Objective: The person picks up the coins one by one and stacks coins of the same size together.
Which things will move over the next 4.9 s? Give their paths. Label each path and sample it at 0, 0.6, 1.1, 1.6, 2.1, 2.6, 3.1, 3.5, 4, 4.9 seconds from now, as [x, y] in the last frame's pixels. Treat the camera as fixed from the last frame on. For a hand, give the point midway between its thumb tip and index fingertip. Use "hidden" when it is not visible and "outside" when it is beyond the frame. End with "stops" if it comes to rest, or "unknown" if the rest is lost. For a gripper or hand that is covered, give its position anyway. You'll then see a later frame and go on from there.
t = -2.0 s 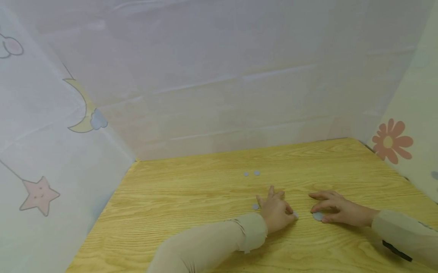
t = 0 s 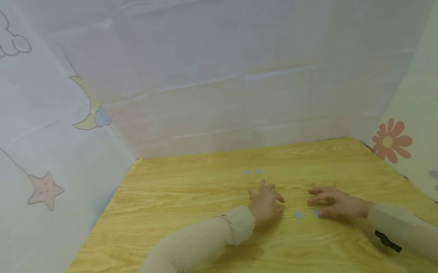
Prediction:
left hand: [289, 209] [276, 206] [263, 199] [258, 191] [259, 183] [260, 178] [259, 175] [260, 173] [263, 172] [264, 173]
right hand: [319, 209] [306, 215] [303, 217] stops

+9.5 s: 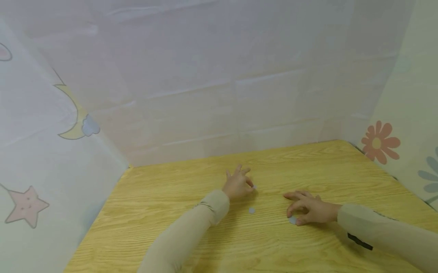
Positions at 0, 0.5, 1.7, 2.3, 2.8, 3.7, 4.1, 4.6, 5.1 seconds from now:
medium silver coin: [255, 188] [256, 190] [262, 204] [268, 210] [273, 214] [282, 222] [286, 222] [290, 220] [291, 221]
left hand: [258, 191] [260, 193] [266, 208] [273, 214] unknown

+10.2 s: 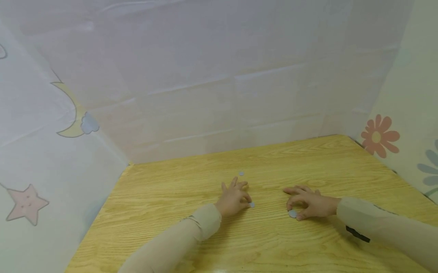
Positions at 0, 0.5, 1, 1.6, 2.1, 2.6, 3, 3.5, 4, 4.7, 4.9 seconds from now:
small silver coin: [252, 205] [253, 205] [253, 204] [257, 208] [262, 212] [266, 215] [268, 216] stops
left hand: [256, 207] [258, 207] [257, 207] [261, 211] [266, 215] [271, 218] [272, 219] unknown

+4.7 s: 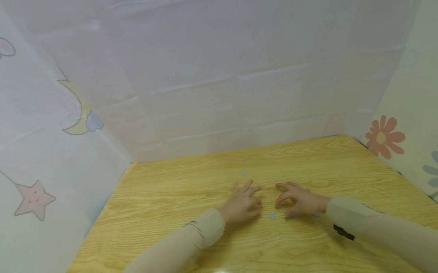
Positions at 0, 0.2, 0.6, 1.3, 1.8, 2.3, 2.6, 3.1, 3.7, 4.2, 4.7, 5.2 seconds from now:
left hand: [265, 211] [263, 211] [260, 208] [252, 198] [247, 186] [246, 180] [247, 178] [247, 174] [249, 174] [249, 176] [247, 178] [247, 182]
right hand: [285, 214] [284, 216] [281, 218] stops

